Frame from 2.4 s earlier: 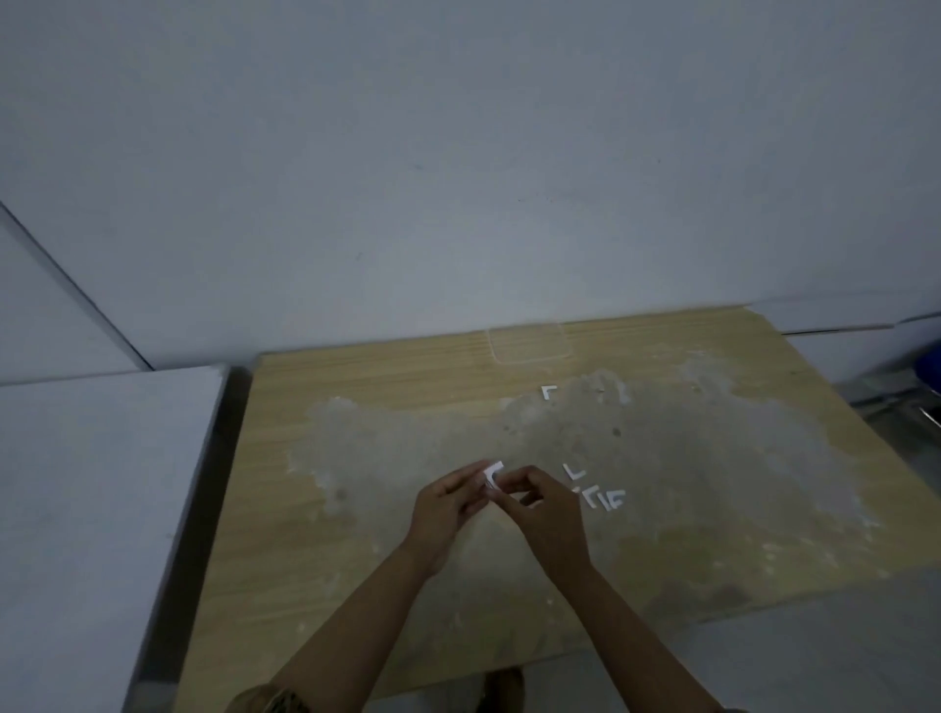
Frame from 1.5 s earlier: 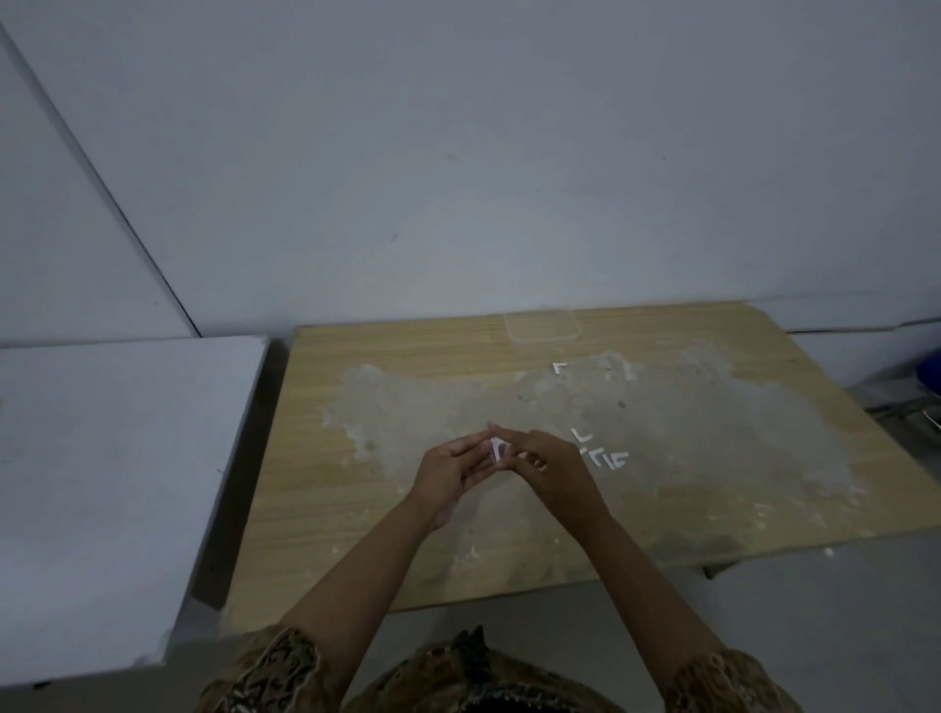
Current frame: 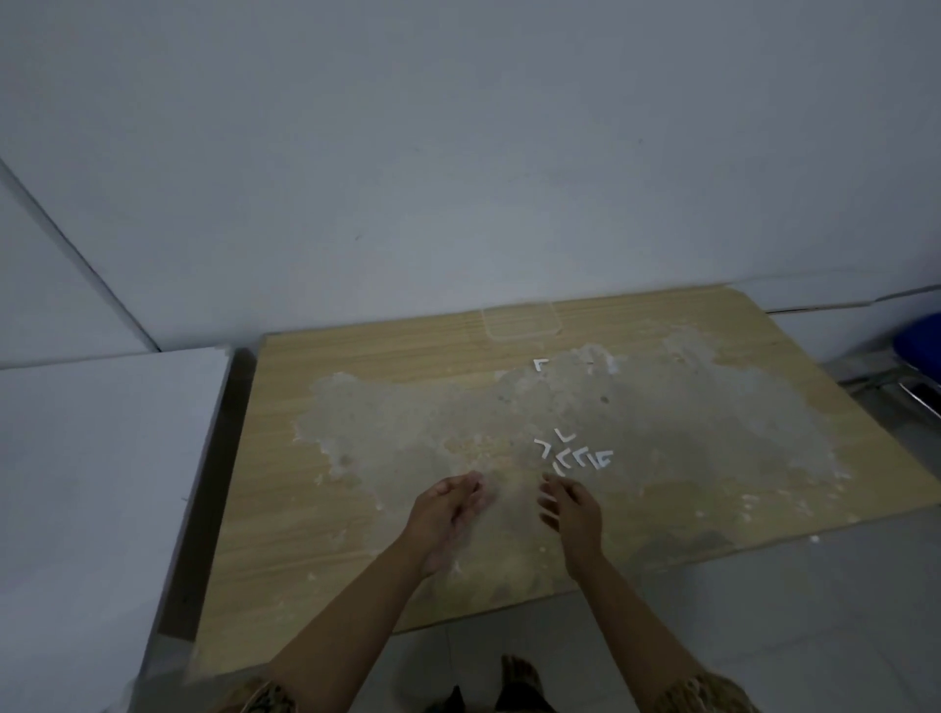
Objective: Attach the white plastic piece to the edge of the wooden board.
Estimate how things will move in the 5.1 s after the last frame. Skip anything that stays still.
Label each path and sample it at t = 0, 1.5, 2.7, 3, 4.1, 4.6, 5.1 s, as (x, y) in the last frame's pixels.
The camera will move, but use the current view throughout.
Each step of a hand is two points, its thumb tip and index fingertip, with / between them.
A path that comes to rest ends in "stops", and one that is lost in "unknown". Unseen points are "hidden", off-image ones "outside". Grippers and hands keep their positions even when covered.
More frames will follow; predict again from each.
translucent white plastic corner guard: (476, 485) outside outside (940, 309) hidden hidden hidden
left hand: (476, 479)/(484, 486) outside outside (939, 312)/outside (780, 324)/(770, 329) stops
right hand: (550, 484)/(544, 485) outside outside (939, 307)/(936, 300) (746, 289)/(733, 301) stops

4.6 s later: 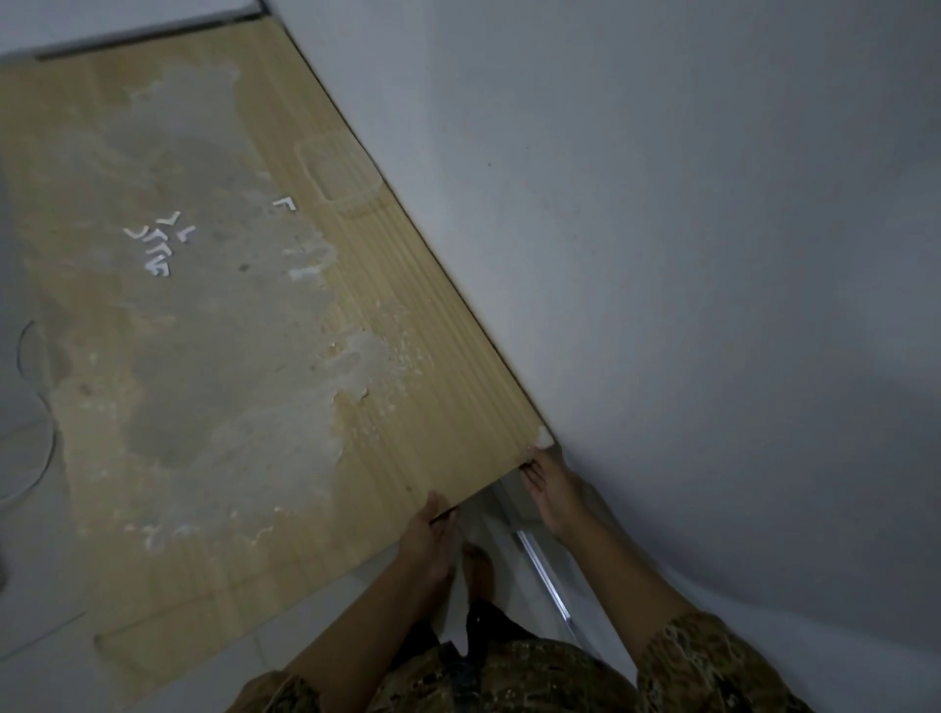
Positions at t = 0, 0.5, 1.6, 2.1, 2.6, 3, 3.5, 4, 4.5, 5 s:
translucent white plastic corner guard: hidden hidden (553, 456) (546, 439) stops
left hand: (439, 494)/(447, 498) (440, 490)/(451, 496) (525, 473)/(530, 483) (533, 444)/(523, 436) (544, 443)/(533, 433) (546, 444)/(545, 417) (541, 442)/(543, 425) (554, 472)/(540, 482) (550, 451)/(553, 450) (551, 453)/(549, 455)
right hand: (527, 450)/(527, 445) (528, 451)/(525, 448) (550, 458)/(552, 452) (548, 448)/(554, 448) (546, 452)/(553, 448) (552, 445)/(552, 443) (558, 444)/(550, 439) (549, 440)/(535, 446) stops

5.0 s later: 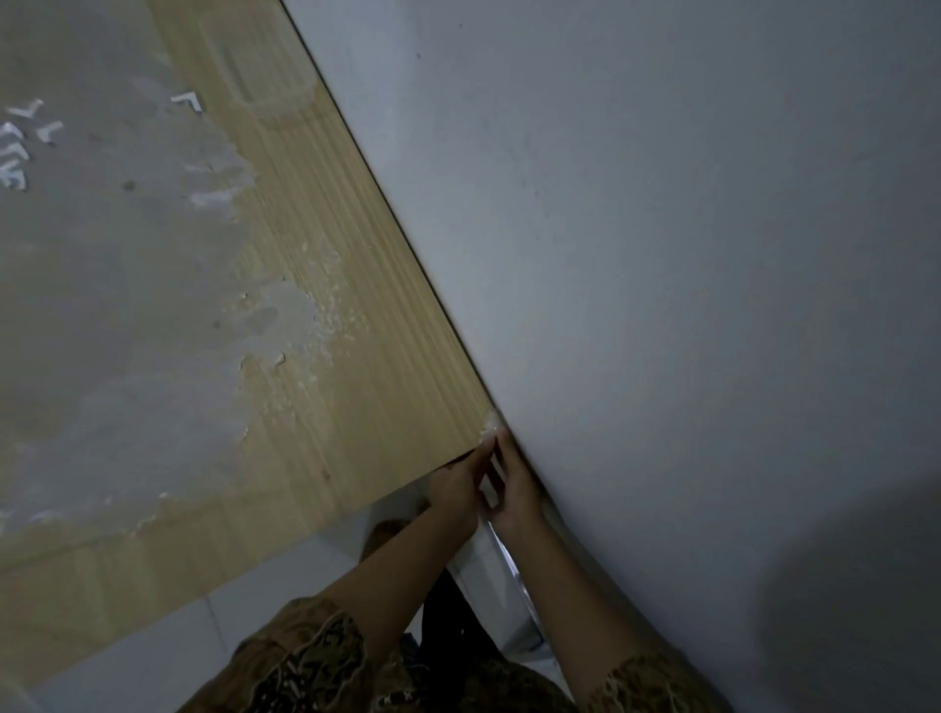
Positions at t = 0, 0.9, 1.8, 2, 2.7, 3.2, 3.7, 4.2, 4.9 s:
left hand: (495, 443)/(494, 442) (494, 440)/(495, 440) (494, 436)/(497, 433) (499, 437)/(499, 436) (492, 438)/(489, 438) (492, 438)/(492, 437) (488, 439)/(492, 436) (493, 436)/(491, 435) (459, 469)/(471, 468)
right hand: (494, 433)/(483, 434) (493, 430)/(486, 429) (490, 431)/(486, 434) (497, 430)/(486, 434) (490, 427)/(483, 427) (488, 416)/(480, 422) (495, 426)/(481, 426) (495, 427)/(482, 430) (483, 463)/(471, 466)

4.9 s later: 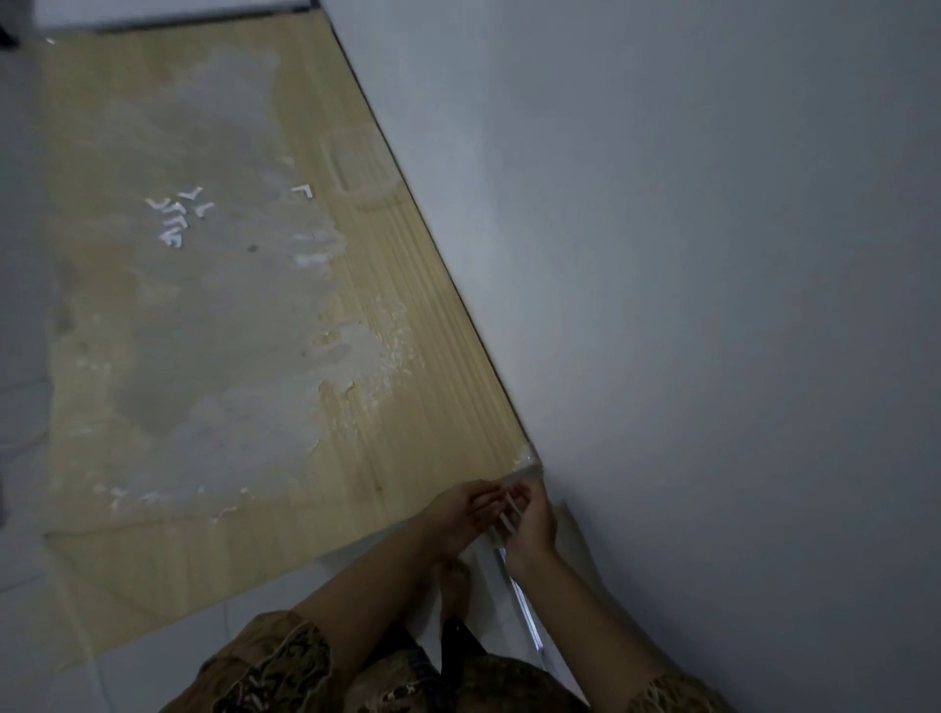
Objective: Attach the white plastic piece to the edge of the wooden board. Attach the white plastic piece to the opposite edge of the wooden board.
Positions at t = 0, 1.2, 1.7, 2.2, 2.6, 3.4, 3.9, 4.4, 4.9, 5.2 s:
translucent white plastic corner guard: (303, 190) (303, 190) (303, 190) (303, 190) (303, 190) (304, 190) (281, 190) (182, 177) (112, 157) (97, 152)
left hand: (495, 489)/(505, 488) outside outside outside (93, 198)/(90, 205) (294, 181)/(298, 178) (268, 182)/(274, 182) (160, 167)/(180, 168) (90, 140)/(110, 141) (78, 134)/(106, 138)
right hand: (516, 488)/(505, 489) (1, 577)/outside outside outside (131, 288)/(122, 288) (227, 236)/(263, 225) (226, 231)/(264, 225) (177, 201)/(183, 192) (96, 155)/(100, 148) (73, 139)/(81, 137)

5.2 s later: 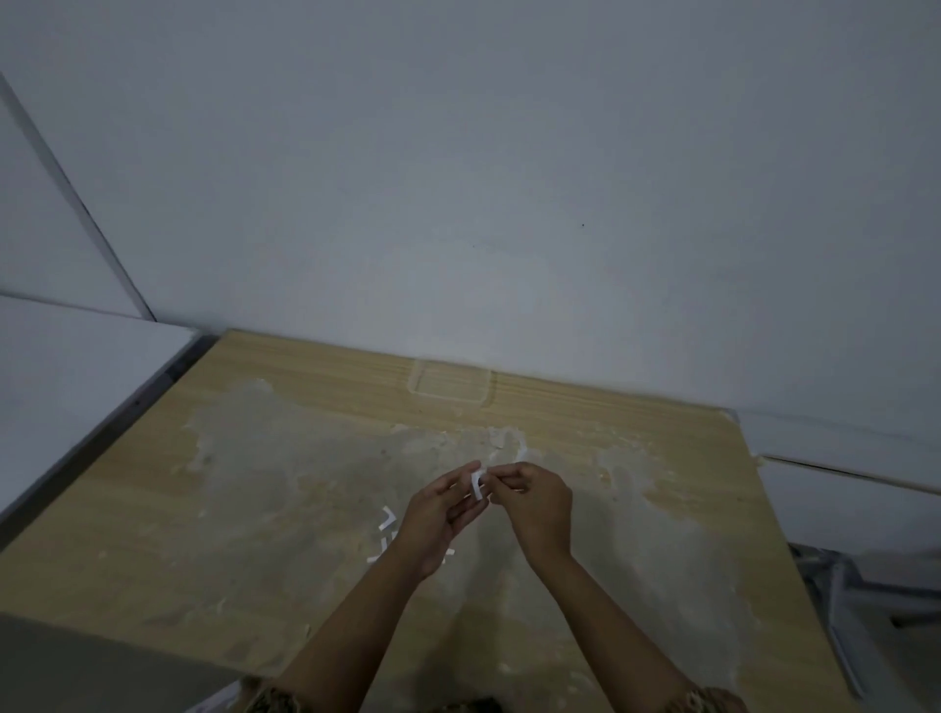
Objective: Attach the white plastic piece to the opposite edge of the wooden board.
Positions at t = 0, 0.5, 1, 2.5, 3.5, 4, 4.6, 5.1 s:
translucent white plastic corner guard: (479, 482) (471, 480) (471, 490) (460, 504) (446, 496) (441, 504) (446, 498) (415, 516)
white L-shaped backing strip: hidden hidden hidden hidden hidden hidden (488, 481) (458, 494)
left hand: (471, 479)/(482, 463) (464, 475)/(475, 460) (465, 486)/(474, 473) (451, 501)/(463, 487) (438, 486)/(454, 486) (436, 499)/(449, 494) (431, 498)/(446, 490) (406, 512)/(418, 502)
right hand: (487, 479)/(488, 473) (481, 472)/(483, 471) (479, 485)/(481, 483) (469, 502)/(470, 503) (446, 508)/(448, 495) (441, 517)/(443, 510) (493, 491)/(488, 492) (455, 504)/(456, 499)

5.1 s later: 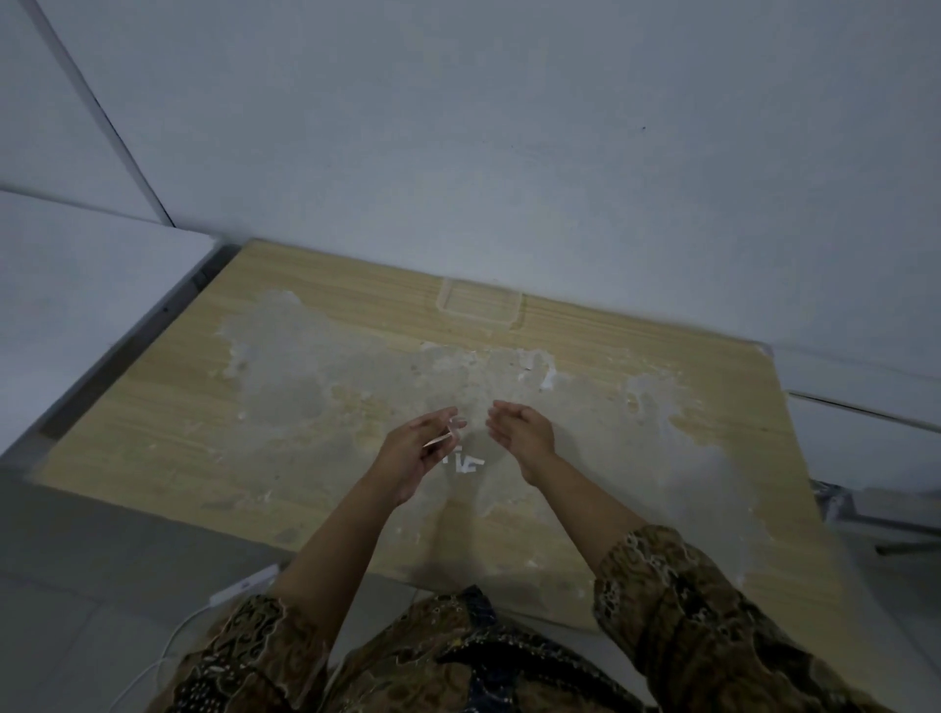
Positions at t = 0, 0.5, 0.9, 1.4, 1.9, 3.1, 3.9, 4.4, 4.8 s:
translucent white plastic corner guard: (454, 425) (521, 431) (669, 487) (881, 625) (917, 703) (875, 693) (871, 692) stops
white L-shaped backing strip: (490, 410) (461, 419) stops
left hand: (447, 420)/(457, 412) (515, 418)/(528, 433) (667, 468)/(665, 476) (871, 634)/(876, 643) outside outside/(866, 704) (861, 707)/(828, 696) (867, 710)/(849, 693) (850, 704)/(821, 692)
right hand: (491, 417)/(492, 413) (540, 436)/(533, 433) (678, 492)/(681, 501) (885, 614)/(872, 600) (924, 707)/(914, 697) (885, 703)/(884, 694) (872, 692)/(865, 695) (866, 673)/(862, 686) (888, 686)/(860, 682)

